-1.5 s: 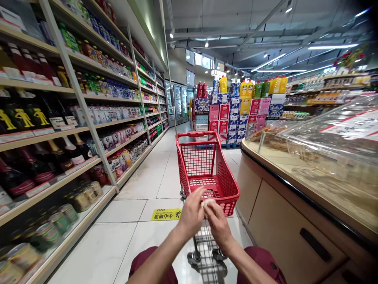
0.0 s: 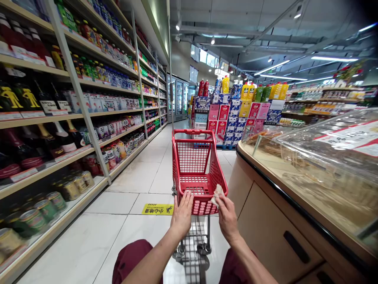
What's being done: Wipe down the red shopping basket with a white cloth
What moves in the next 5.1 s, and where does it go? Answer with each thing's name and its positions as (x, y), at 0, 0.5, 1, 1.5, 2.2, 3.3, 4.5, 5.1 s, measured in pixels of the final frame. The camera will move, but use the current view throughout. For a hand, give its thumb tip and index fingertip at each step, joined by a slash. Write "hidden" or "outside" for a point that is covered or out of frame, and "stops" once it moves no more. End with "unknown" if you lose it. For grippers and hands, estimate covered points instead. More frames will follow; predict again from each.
white cloth: (217, 195) (193, 213) (198, 199) (216, 213) (220, 207) (195, 188) (195, 188) (199, 188)
left hand: (184, 216)/(193, 197) (175, 215)/(185, 196) (174, 213)/(182, 194) (189, 211)/(197, 195) (184, 210)/(192, 193) (183, 205)/(187, 190) (185, 207)/(189, 191) (188, 211)/(192, 192)
right hand: (221, 216)/(216, 206) (195, 218)/(186, 212) (202, 217)/(194, 208) (220, 218)/(212, 211) (226, 212)/(219, 205) (203, 198)/(197, 190) (205, 199)/(199, 190) unknown

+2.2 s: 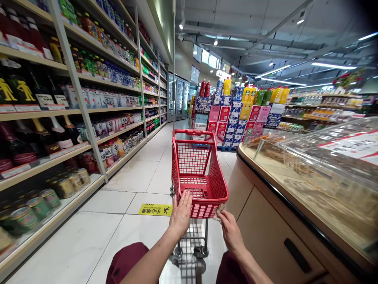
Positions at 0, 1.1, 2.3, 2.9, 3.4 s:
white cloth: (220, 209) (195, 189) (195, 189) (199, 189) (202, 188)
right hand: (226, 215)/(219, 207) (202, 200)/(197, 191) (205, 201)/(199, 191) unknown

